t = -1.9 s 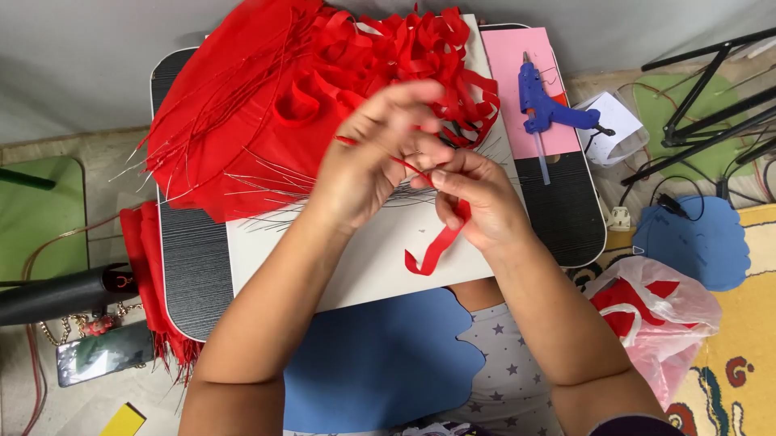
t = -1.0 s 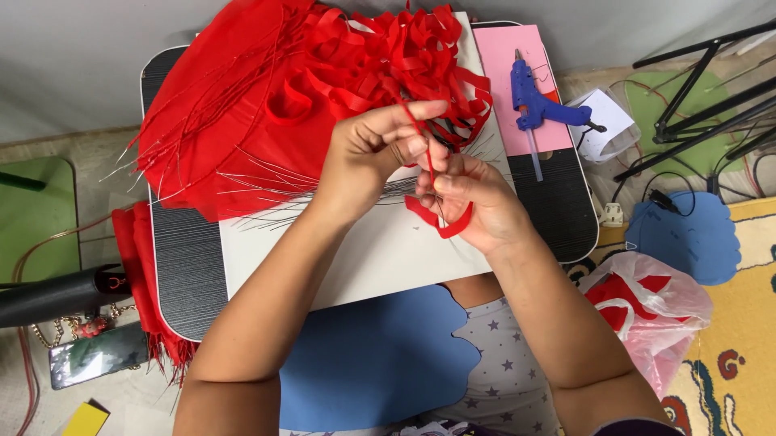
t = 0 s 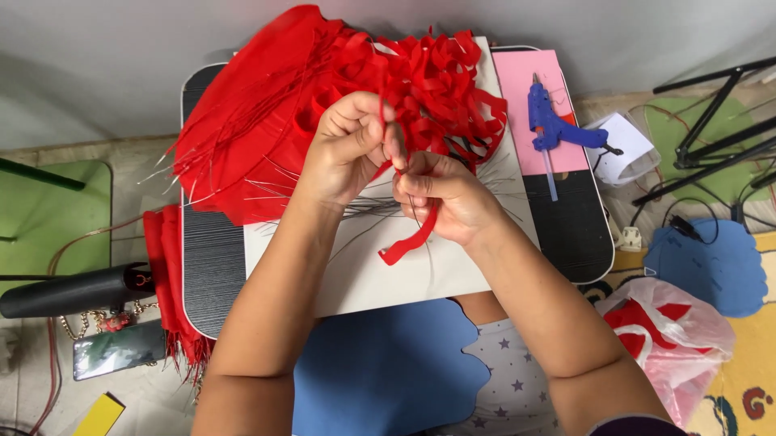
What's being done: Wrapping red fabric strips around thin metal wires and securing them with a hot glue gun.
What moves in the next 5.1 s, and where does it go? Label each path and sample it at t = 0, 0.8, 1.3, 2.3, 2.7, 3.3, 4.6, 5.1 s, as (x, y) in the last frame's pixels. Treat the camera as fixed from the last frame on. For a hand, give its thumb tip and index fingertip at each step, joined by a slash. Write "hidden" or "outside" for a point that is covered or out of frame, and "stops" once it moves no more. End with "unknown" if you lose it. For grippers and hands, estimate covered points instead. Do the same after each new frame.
thin wire wrapped with red fabric strip: (396, 167) (389, 191) (409, 186) (405, 198) (412, 201) (415, 203) (429, 179) (381, 139)
left hand: (381, 126)/(391, 117) (375, 105)/(389, 107) (421, 125)/(413, 122) (406, 120)/(420, 122) (407, 124)/(439, 129) (421, 143)/(434, 129) (445, 167)/(436, 159) (378, 104)/(396, 91)
right hand: (404, 184)/(411, 179) (393, 207)/(394, 212) (410, 196)/(417, 202) (407, 213)/(410, 211) (413, 219)/(421, 220) (415, 219)/(412, 216) (423, 192)/(426, 194) (380, 159)/(391, 163)

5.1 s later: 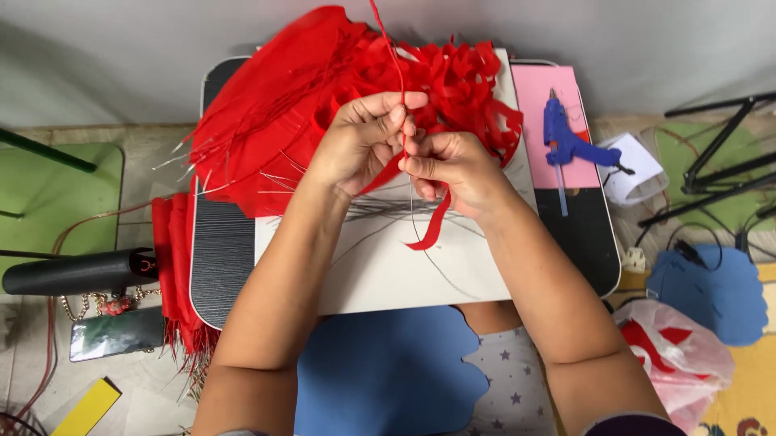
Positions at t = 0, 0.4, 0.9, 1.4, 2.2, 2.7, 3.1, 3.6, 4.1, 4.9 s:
thin wire wrapped with red fabric strip: (404, 143) (401, 124) (411, 136) (410, 134) (394, 139) (389, 141) (375, 145) (383, 142) (409, 120) (373, 135)
left hand: (404, 109)/(422, 97) (414, 119)/(412, 106) (413, 110)/(426, 80) (417, 114)/(418, 104) (377, 88)/(382, 89) (379, 95)/(395, 77) (345, 66)/(367, 71) (365, 81)/(375, 81) (423, 126)/(415, 104) (343, 64)/(360, 65)
right hand: (401, 163)/(411, 167) (394, 154)/(406, 160) (404, 160)/(433, 162) (409, 153)/(415, 157) (403, 164)/(411, 169) (400, 165)/(401, 173) (390, 183)/(402, 185) (390, 172)/(405, 180) (411, 145)/(412, 146) (389, 172)/(397, 181)

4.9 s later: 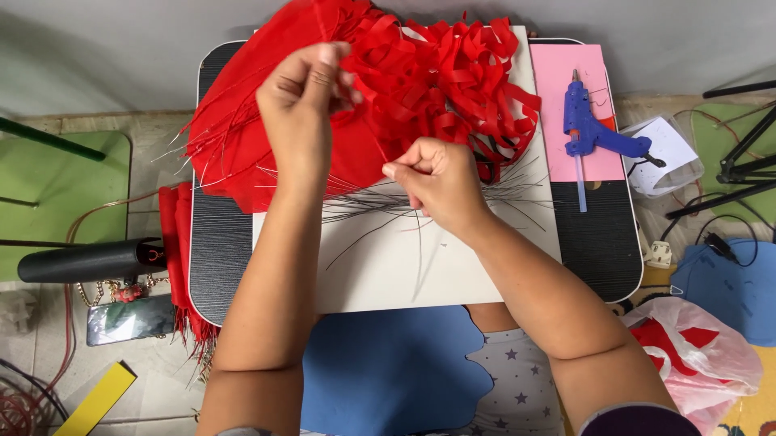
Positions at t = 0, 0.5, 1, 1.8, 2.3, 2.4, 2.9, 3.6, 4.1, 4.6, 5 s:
thin wire wrapped with red fabric strip: (367, 128) (361, 132) (342, 134) (419, 109) (416, 106) (417, 107) (420, 106) (399, 120) (424, 112) (434, 123) (450, 129)
left hand: (329, 50)/(349, 50) (296, 48)/(305, 50) (268, 36)/(288, 41) (429, 123)/(417, 118) (418, 118)/(418, 119) (422, 119)/(420, 124) (422, 121)/(429, 114) (448, 143)/(449, 143) (458, 165)/(469, 130) (467, 140)/(460, 137) (456, 147)/(464, 122)
right hand: (387, 168)/(396, 177) (395, 183)/(398, 187) (385, 193)/(398, 199) (422, 149)/(428, 162) (421, 145)/(424, 152) (422, 145)/(426, 157) (434, 143)/(442, 152) (454, 142)/(458, 154) (480, 143)/(482, 143) (468, 141)/(472, 151) (456, 170)/(457, 180)

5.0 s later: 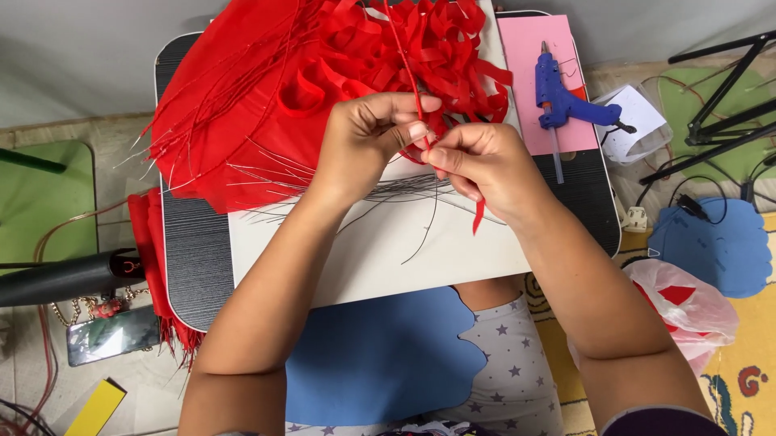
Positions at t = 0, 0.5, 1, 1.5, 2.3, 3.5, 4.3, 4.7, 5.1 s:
thin wire wrapped with red fabric strip: (420, 109) (440, 117) (395, 124) (387, 144) (435, 136) (447, 136) (447, 141) (415, 148) (420, 167)
left hand: (427, 127)/(433, 100) (452, 153)/(440, 136) (379, 83)/(380, 106) (342, 67)/(362, 92) (454, 160)/(451, 153) (469, 176)/(477, 164) (464, 174)/(464, 165) (420, 124)/(427, 131) (425, 130)/(447, 131)
right hand: (429, 151)/(432, 161) (435, 153)/(445, 160) (425, 171)/(441, 176) (432, 199)/(431, 211) (439, 195)/(443, 201) (468, 189)/(463, 189) (457, 198)/(453, 197) (442, 203)/(444, 207) (438, 233)/(436, 240)

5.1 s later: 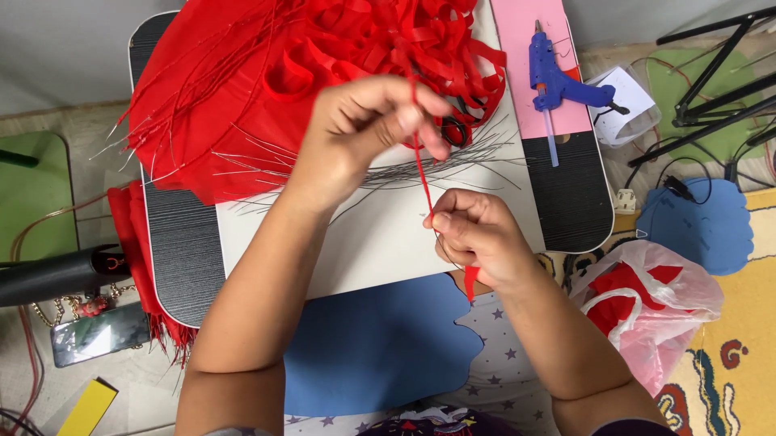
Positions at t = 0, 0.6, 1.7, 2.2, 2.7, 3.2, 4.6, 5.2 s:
thin wire wrapped with red fabric strip: (417, 151) (439, 126) (319, 69) (340, 60) (375, 80) (336, 55) (316, 48) (324, 55)
blue hot glue gun: (547, 74) (547, 74) (547, 74) (547, 74) (547, 74) (547, 74) (461, 97) (442, 98)
left hand: (424, 111)/(446, 112) (359, 52)/(395, 10) (383, 57)/(383, 54) (379, 58)/(384, 53) (416, 89)/(423, 83) (365, 52)/(373, 51) (347, 42)/(357, 41) (354, 45)/(365, 51)
right hand: (436, 219)/(433, 227) (455, 176)/(454, 184) (418, 80)/(418, 75) (525, 21)/(533, 0) (441, 72)/(441, 81) (588, 30)/(581, 36) (440, 117)/(454, 112) (424, 109)/(449, 110)

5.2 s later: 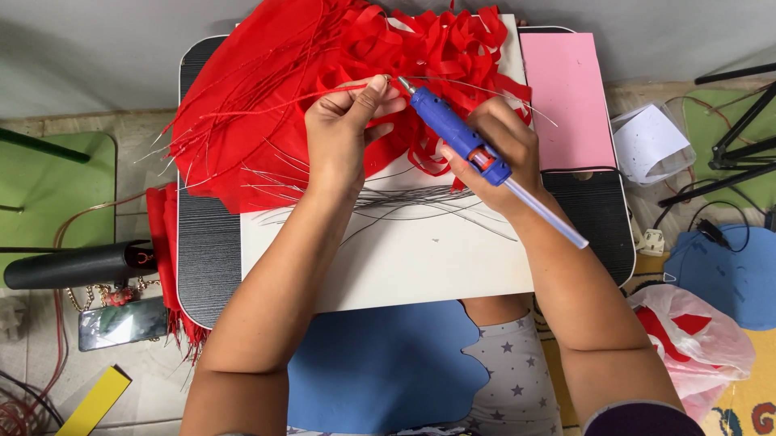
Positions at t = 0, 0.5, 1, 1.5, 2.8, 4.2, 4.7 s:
blue hot glue gun: (458, 133) (446, 148) (450, 143) (451, 142) (455, 138) (442, 144) (441, 144)
left hand: (380, 80)/(391, 85) (374, 78)/(385, 82) (377, 78)/(385, 83) (376, 78)/(384, 81) (372, 75)/(383, 79) (377, 77)/(385, 84) (365, 71)/(372, 86)
right hand: (441, 142)/(465, 145) (474, 136)/(479, 153) (472, 131)/(480, 152) (470, 136)/(480, 152) (461, 141)/(481, 148) (470, 141)/(481, 158) (461, 145)/(477, 145)

